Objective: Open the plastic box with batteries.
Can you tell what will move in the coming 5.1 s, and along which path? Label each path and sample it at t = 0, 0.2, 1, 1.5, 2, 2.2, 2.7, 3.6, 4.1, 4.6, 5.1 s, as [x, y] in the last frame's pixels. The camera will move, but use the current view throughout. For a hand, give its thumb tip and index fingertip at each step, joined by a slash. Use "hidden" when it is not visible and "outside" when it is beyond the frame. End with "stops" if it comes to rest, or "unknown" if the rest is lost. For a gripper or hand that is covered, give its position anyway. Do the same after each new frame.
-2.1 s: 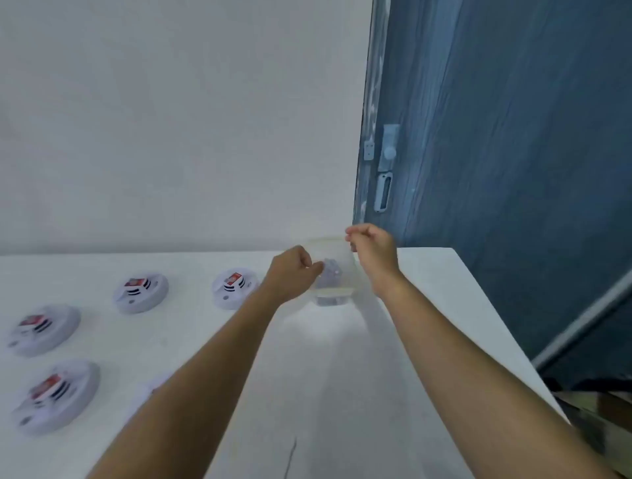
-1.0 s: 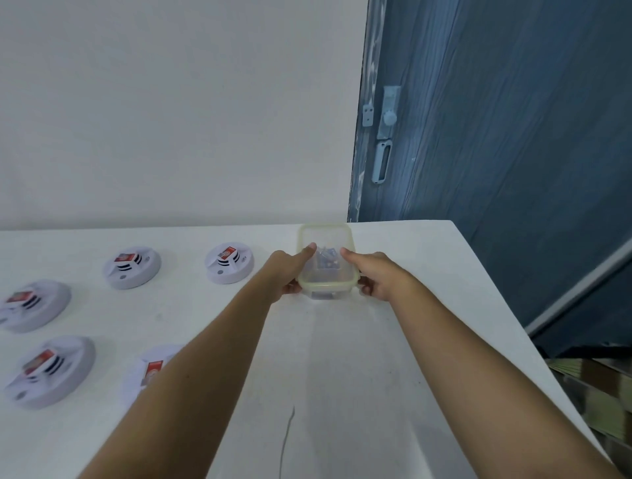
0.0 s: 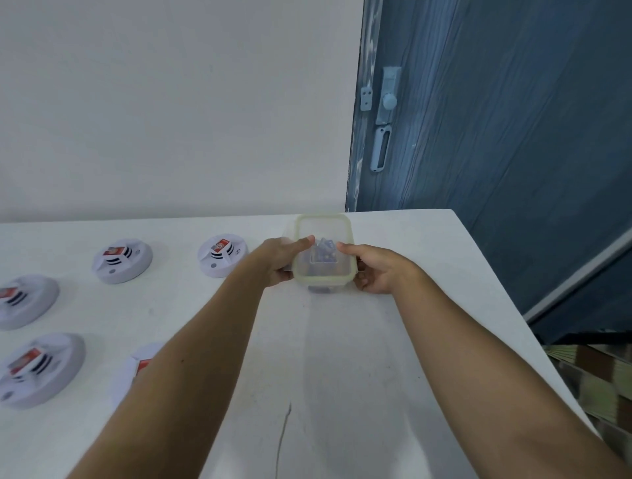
clear lid with green rim: [324, 249] [324, 250] [328, 255] [325, 255] [325, 254] [325, 253] [328, 255] [322, 251] [324, 248] [324, 239] [325, 304]
left hand: [316, 237]/[307, 252] [316, 239]/[306, 251] [332, 298]/[318, 261] [319, 294]/[319, 267] [311, 287]/[299, 287] [324, 287]/[320, 248] [324, 242]/[319, 251] [326, 206]/[316, 221] [311, 225]/[313, 206] [292, 222]/[279, 214] [262, 274]/[273, 290]
right hand: [334, 248]/[337, 256] [333, 251]/[337, 256] [346, 249]/[348, 260] [345, 252]/[350, 264] [352, 251]/[350, 262] [351, 252]/[350, 262] [343, 232]/[342, 249] [339, 231]/[345, 238] [341, 231]/[346, 243] [353, 227]/[356, 225] [375, 266]/[370, 274]

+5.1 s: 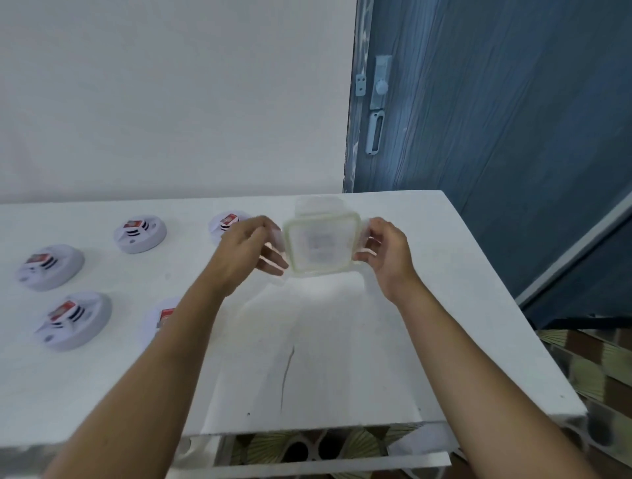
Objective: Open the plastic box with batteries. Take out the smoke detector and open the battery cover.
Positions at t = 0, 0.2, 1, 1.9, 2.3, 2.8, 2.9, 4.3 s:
clear lid with green rim: [322, 243] [325, 289] [323, 321] [293, 323] stops
round white smoke detector: [164, 320] [164, 320] [164, 320] [178, 310] [212, 273] [235, 282] [241, 280] [269, 264]
flat white battery cover plate: hidden hidden hidden hidden [218, 271] [237, 279] [242, 278] [220, 292]
left hand: [268, 233]/[278, 245] [297, 265]/[283, 272] [302, 294]/[284, 284] [204, 297]/[177, 280] [172, 250]/[207, 262] [216, 234]/[200, 269] [222, 233]/[213, 266] [227, 305]/[211, 283]
right hand: [366, 226]/[362, 232] [350, 252]/[346, 263] [346, 290]/[333, 273] [214, 288]/[201, 283] [243, 254]/[213, 256] [252, 257]/[216, 258] [255, 246]/[223, 258] [277, 234]/[267, 236]

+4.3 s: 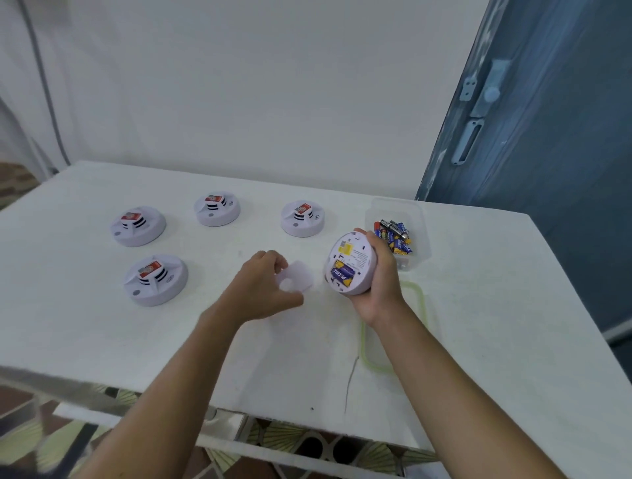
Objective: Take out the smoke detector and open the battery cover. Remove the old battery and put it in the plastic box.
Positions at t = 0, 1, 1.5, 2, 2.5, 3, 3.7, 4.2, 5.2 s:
round white smoke detector: [351, 263] [355, 262] [368, 266] [378, 266] [380, 268] [385, 272] [386, 273] [385, 272] [401, 268]
flat white battery cover plate: [291, 281] [264, 295] stops
blue and yellow battery: [345, 269] [345, 269] [345, 269] [345, 269] [382, 278] [387, 281] [384, 281] [382, 282] [389, 270]
left hand: [299, 294]/[285, 270] [349, 281]/[336, 263] [364, 283]/[346, 266] [376, 283]/[358, 253] [389, 284]/[369, 271] [397, 292]/[377, 273] [386, 289]/[370, 267] [371, 275]/[367, 278] [391, 272]/[372, 263]
right hand: [361, 233]/[351, 233] [368, 235]/[354, 227] [380, 238]/[368, 231] [389, 240]/[376, 231] [387, 244]/[377, 234] [393, 248]/[379, 239] [394, 247]/[380, 239] [392, 248]/[380, 237] [412, 246]/[400, 232]

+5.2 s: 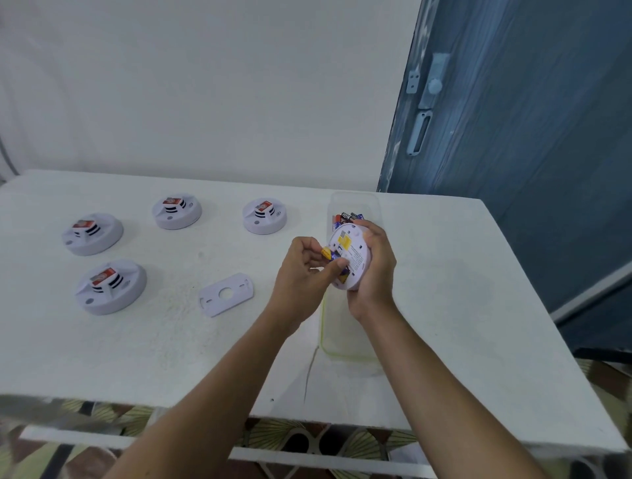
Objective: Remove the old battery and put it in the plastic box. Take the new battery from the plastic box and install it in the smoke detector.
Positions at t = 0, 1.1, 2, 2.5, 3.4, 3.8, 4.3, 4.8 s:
round white smoke detector: [348, 256] [396, 263] [396, 260] [407, 256] [419, 237] [424, 230] [416, 229] [415, 234]
blue and yellow battery: [334, 258] hidden hidden [352, 298] stops
blue and yellow battery: [342, 276] [388, 274] [383, 268] [349, 282] [352, 291] stops
black and silver battery: hidden hidden hidden hidden hidden hidden [367, 194] [403, 218]
left hand: [343, 261]/[324, 253] [388, 284]/[374, 248] [379, 273]/[383, 257] [339, 279]/[345, 276] [348, 221]/[363, 217] [362, 217]/[362, 217] [363, 187]/[359, 188] [392, 209]/[383, 211]
right hand: [358, 234]/[349, 222] [413, 240]/[398, 232] [412, 242]/[404, 230] [434, 239]/[415, 225] [448, 224]/[427, 211] [450, 216]/[432, 204] [443, 215]/[423, 203] [439, 220]/[421, 205]

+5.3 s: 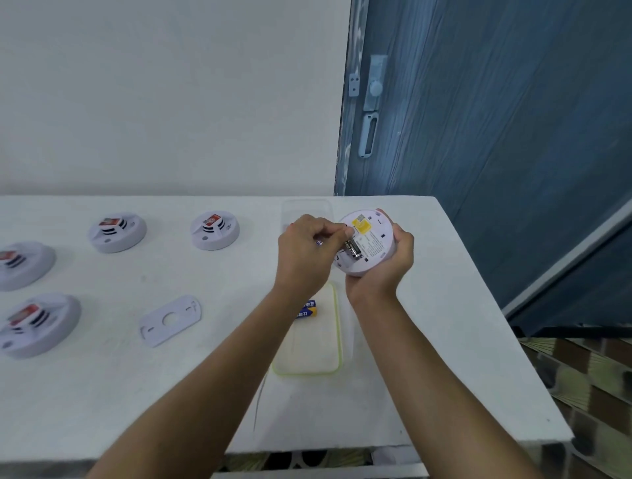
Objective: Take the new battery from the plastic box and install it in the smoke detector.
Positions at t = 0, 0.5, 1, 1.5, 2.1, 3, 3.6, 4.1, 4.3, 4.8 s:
round white smoke detector: [364, 241] [365, 242] [369, 238] [368, 234] [364, 228] [351, 237] [330, 247] [292, 255] [270, 267] [240, 277]
black and silver battery: [352, 248] [353, 254] [358, 246] [353, 234] stops
black and silver battery: hidden hidden hidden hidden hidden [331, 244] [298, 272] [222, 295] stops
left hand: [349, 228]/[351, 231] [346, 233]/[346, 238] [334, 238]/[352, 254] [295, 229]/[297, 233] [303, 250]/[301, 245] [333, 257]/[338, 245] [316, 274]/[311, 269] [277, 279]/[264, 291] [231, 311]/[227, 302] [186, 326]/[174, 312]
right hand: [387, 225]/[372, 211] [384, 225]/[367, 211] [386, 217]/[372, 210] [383, 210]/[371, 207] [381, 207]/[368, 202] [370, 219]/[354, 208] [350, 228]/[333, 217] [310, 236]/[292, 222] [284, 243]/[269, 233] [252, 252]/[236, 243]

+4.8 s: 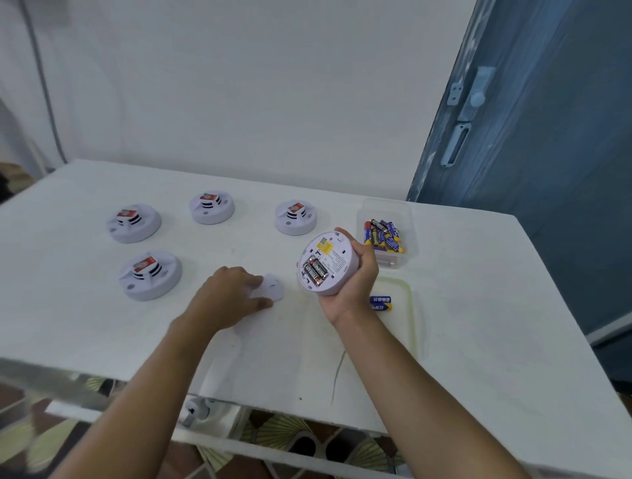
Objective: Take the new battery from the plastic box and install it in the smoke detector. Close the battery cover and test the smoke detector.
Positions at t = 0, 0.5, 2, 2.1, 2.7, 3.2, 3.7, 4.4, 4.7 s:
round white smoke detector: [329, 262] [324, 261] [330, 254] [330, 254] [333, 251] [333, 256] [339, 257] [303, 241] [304, 237]
flat white battery cover plate: [263, 290] [259, 261] [324, 250] [324, 250] [327, 247] [329, 251] [334, 253] hidden hidden
left hand: [271, 299]/[259, 285] [271, 259]/[265, 251] [335, 251]/[320, 228] [335, 249]/[321, 226] [337, 252]/[326, 229] [334, 263]/[335, 244] [334, 289]/[333, 253] [275, 232]/[279, 238] [307, 255]/[293, 218]
right hand: [346, 241]/[328, 230] [342, 242]/[326, 229] [348, 233]/[331, 220] [349, 233]/[331, 220] [350, 229]/[332, 219] [350, 232]/[328, 226] [355, 232]/[330, 234] [324, 236]/[320, 238] [323, 234]/[326, 230]

